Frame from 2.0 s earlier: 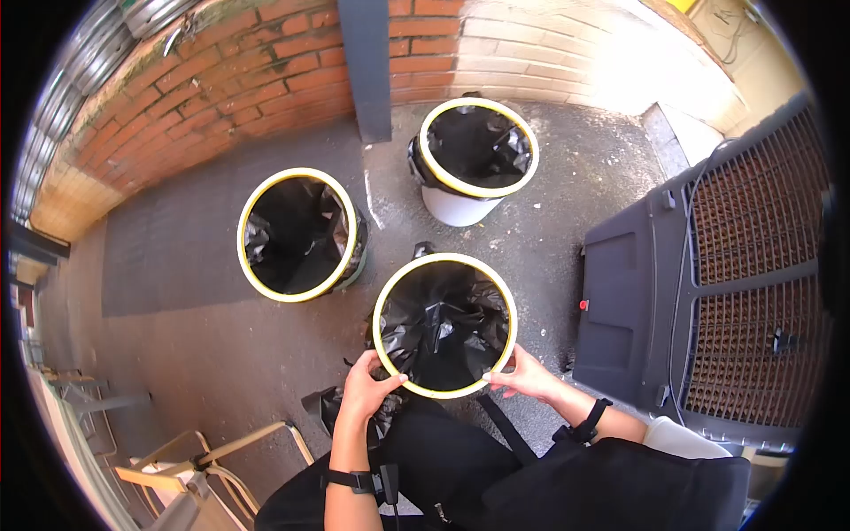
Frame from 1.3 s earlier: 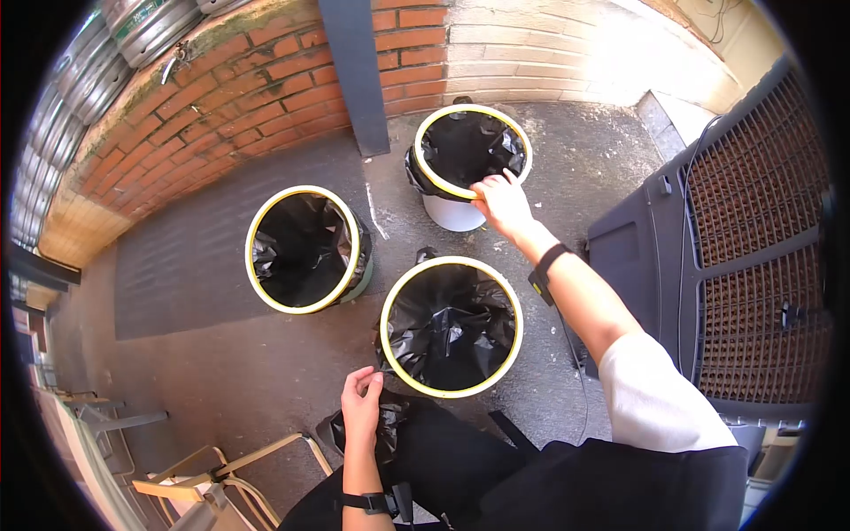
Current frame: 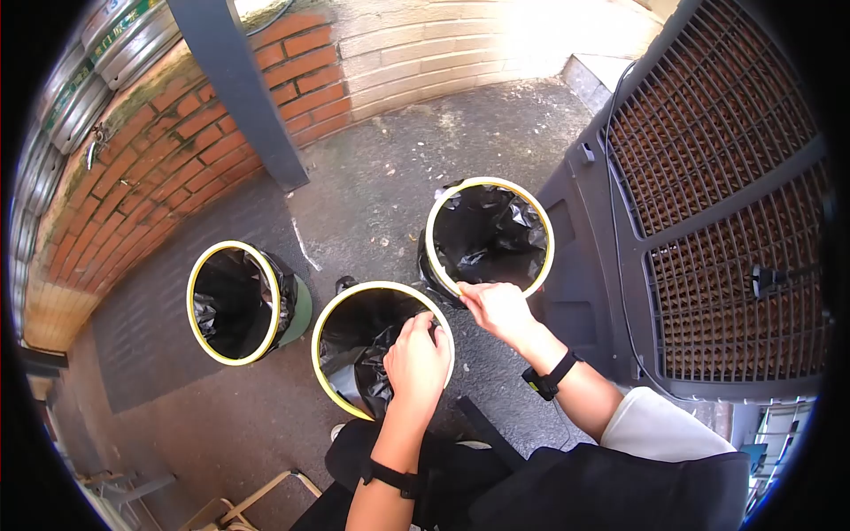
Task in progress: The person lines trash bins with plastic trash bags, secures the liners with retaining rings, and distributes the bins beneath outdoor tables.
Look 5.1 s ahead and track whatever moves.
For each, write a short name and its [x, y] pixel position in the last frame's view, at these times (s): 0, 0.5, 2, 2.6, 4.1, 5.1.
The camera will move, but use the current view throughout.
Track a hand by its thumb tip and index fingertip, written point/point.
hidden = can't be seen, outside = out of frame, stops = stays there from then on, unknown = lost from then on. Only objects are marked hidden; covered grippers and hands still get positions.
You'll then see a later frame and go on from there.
white bin with black liner and yellow ring: [487, 243] [483, 245] [480, 245] [466, 252] outside hidden
blue bin with black liner and yellow ring: [380, 345] [380, 345] [380, 345] [331, 361] outside hidden
green bin with black liner and yellow ring: [244, 303] [244, 303] [250, 308] [241, 332] outside hidden
black plastic trash bag: [361, 377] [392, 339] [267, 380] [243, 383] hidden hidden
left hand: [438, 330]/[428, 317] [462, 313]/[441, 278] [331, 346]/[286, 330] [273, 355]/[272, 354] unknown
right hand: [464, 299]/[463, 288] [501, 218]/[522, 188] [491, 312]/[489, 302] [475, 311]/[476, 304] outside unknown

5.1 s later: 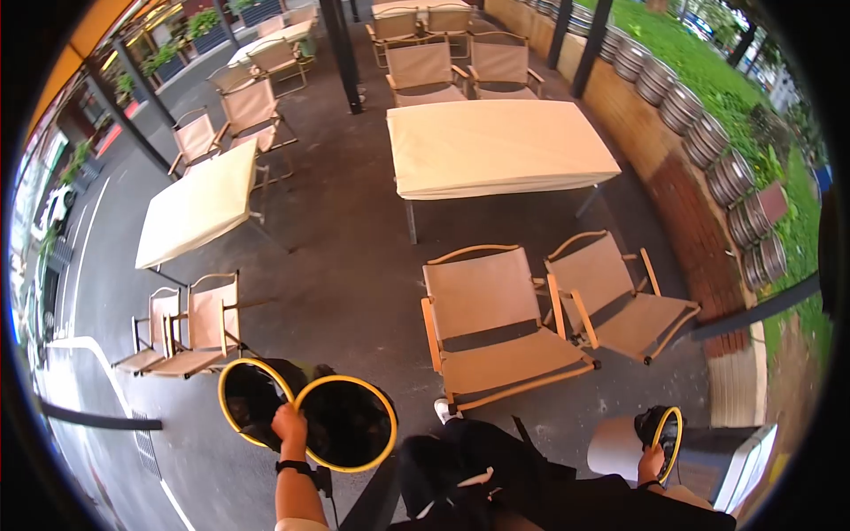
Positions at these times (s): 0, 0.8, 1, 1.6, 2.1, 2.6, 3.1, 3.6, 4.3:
white bin with black liner and yellow ring: [637, 447] [526, 218] [397, 150] [366, 179] [413, 198] [415, 196] [415, 196] hidden hidden
blue bin with black liner and yellow ring: [344, 421] [279, 273] [282, 237] [316, 206] [308, 219] [304, 216] [331, 181] [338, 86] [306, 45]
green bin with black liner and yellow ring: [262, 400] [240, 234] [262, 193] [294, 182] [287, 200] [283, 201] [271, 170] [271, 170] hidden
black plastic trash bag: hidden [227, 262] [244, 217] [282, 197] [274, 211] [270, 215] [259, 186] hidden hidden
left hand: [302, 412]/[292, 413] [255, 252]/[252, 250] [267, 214]/[267, 211] [300, 197]/[301, 195] [292, 213]/[292, 210] [289, 215]/[287, 211] [279, 181]/[274, 179] [265, 125]/[264, 130] [267, 32]/[267, 31]
right hand: [649, 447]/[651, 450] [480, 232]/[488, 224] [358, 156]/[358, 150] [348, 179]/[347, 177] [391, 199]/[393, 195] [314, 216]/[323, 220] [344, 172]/[347, 174] [347, 80]/[353, 82] [312, 39]/[311, 39]

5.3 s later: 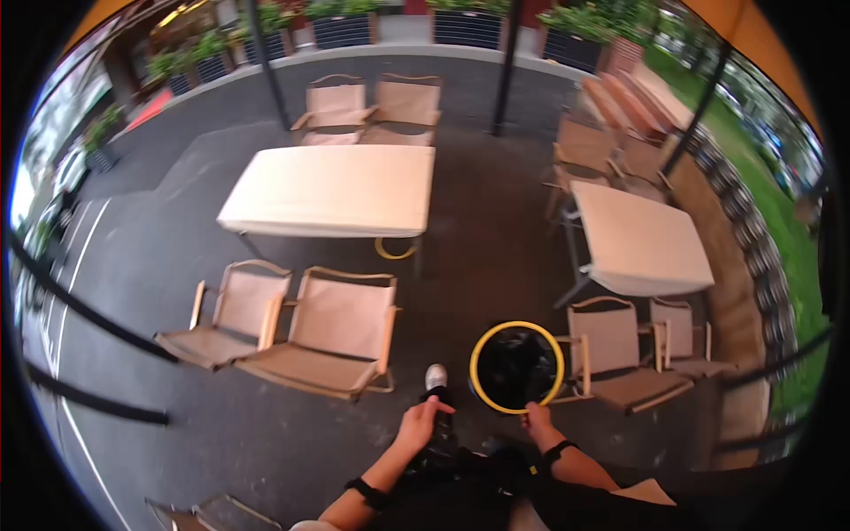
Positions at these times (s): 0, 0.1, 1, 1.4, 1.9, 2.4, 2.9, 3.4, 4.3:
blue bin with black liner and yellow ring: [517, 366] [536, 321] [553, 204] [533, 187] stops
light green plastic bin: [404, 210] [404, 210] [404, 210] [404, 210] [412, 210] [420, 210] [455, 219] [460, 218] [462, 205]
black plastic trash bag: [436, 445] [456, 391] [515, 230] [491, 219] [454, 214] [456, 223] stops
left hand: [434, 397]/[449, 411] [451, 353]/[462, 365] [509, 225]/[510, 231] [484, 217]/[488, 218] [443, 213]/[447, 215] stops
right hand: [527, 405]/[525, 409] [534, 386]/[532, 390] [543, 270]/[541, 270] [556, 257]/[549, 264] [431, 206]/[426, 198] [426, 205]/[425, 204] [478, 211]/[476, 208] [478, 219]/[476, 217] [475, 195]/[477, 195]

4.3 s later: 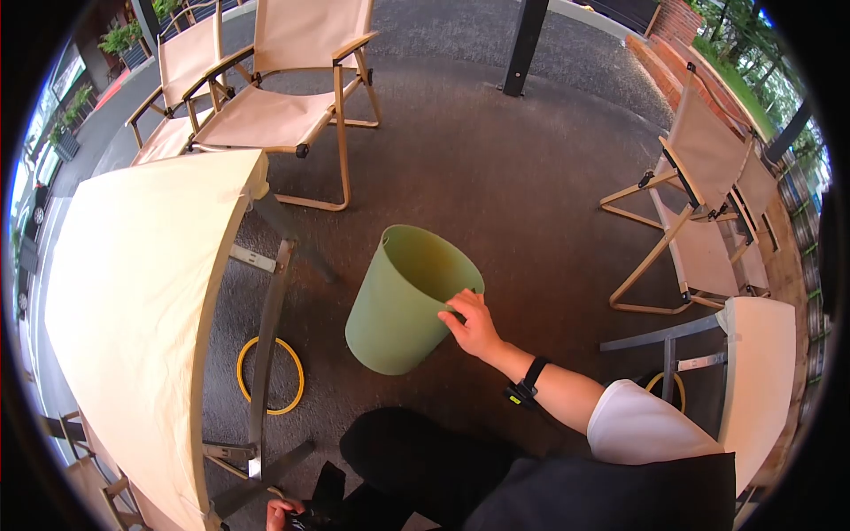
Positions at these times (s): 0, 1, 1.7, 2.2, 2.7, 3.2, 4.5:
light green plastic bin: [410, 300] [460, 232] [467, 313] [498, 235] [488, 177] [414, 271] [375, 313]
black plastic trash bag: [323, 502] [328, 501] [328, 505] [322, 515] [330, 506] [337, 502] [428, 445]
left hand: [274, 510]/[288, 507] [279, 524]/[289, 520] [283, 522]/[295, 520] [278, 509]/[292, 509] [284, 510]/[297, 507] [298, 510]/[310, 511] [407, 453]/[398, 441]
right hand: [439, 316]/[444, 312] [480, 160]/[499, 185] [492, 253]/[506, 271] [590, 214]/[569, 217] [575, 222]/[552, 215] [417, 288]/[452, 293] [442, 376]/[429, 359]

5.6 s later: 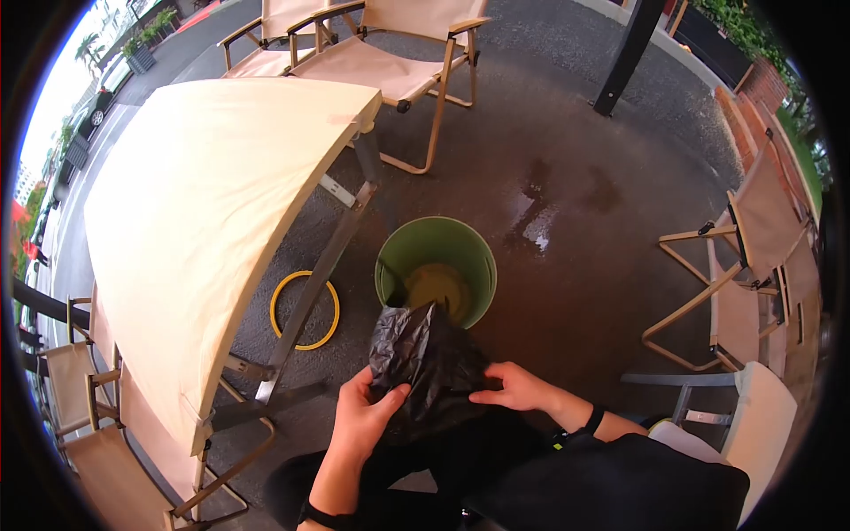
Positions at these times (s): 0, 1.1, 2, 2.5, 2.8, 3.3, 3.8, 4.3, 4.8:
black plastic trash bag: [425, 365] [382, 383] [315, 404] [410, 423] [429, 375] [427, 346] [447, 257] [414, 268] [423, 272]
left hand: [410, 387]/[403, 364] [353, 402]/[363, 385] [354, 395]/[330, 390] [359, 442]/[341, 453] [337, 426]/[331, 375] [359, 358]/[374, 349] [420, 363]/[422, 352] [441, 335]/[461, 309] [404, 354]/[431, 334]
right hand: [481, 399]/[473, 383] [419, 396]/[424, 383] [403, 402]/[411, 395] [456, 371]/[472, 364] [537, 288]/[554, 286] [509, 344]/[509, 316] [540, 261]/[538, 256] [470, 311]/[458, 313] [480, 264]/[471, 225]

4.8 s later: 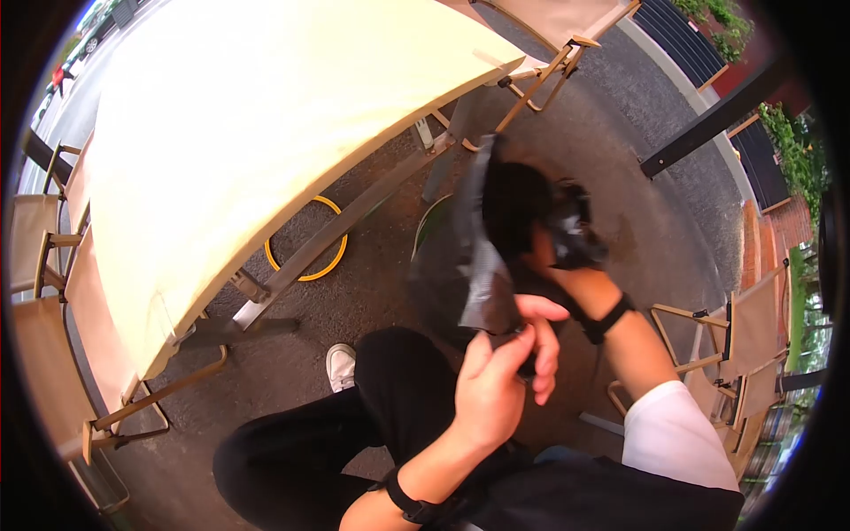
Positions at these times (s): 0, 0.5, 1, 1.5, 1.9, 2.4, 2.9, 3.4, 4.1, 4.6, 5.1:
black plastic trash bag: [502, 246] [469, 234] [464, 242] [441, 300] [430, 310] [449, 311] [447, 285] [456, 285] [461, 317] [458, 309] [449, 314]
left hand: [527, 327]/[557, 313] [418, 298]/[425, 280] [434, 293]/[413, 284] [408, 316]/[391, 299] [365, 293]/[362, 291] [401, 290]/[394, 287] [378, 291]/[368, 287] [405, 340]/[403, 327] [420, 388]/[429, 375] [377, 346]/[379, 344] [406, 341]/[389, 318]
right hand: [529, 260]/[537, 221] [473, 272]/[467, 262] [434, 282]/[432, 281] [467, 316]/[460, 304] [483, 324]/[481, 317] [504, 306]/[515, 296] [503, 259]/[498, 261] [512, 307]/[511, 300] [519, 353]/[520, 347] [529, 318]/[531, 310] [446, 340]/[435, 302]

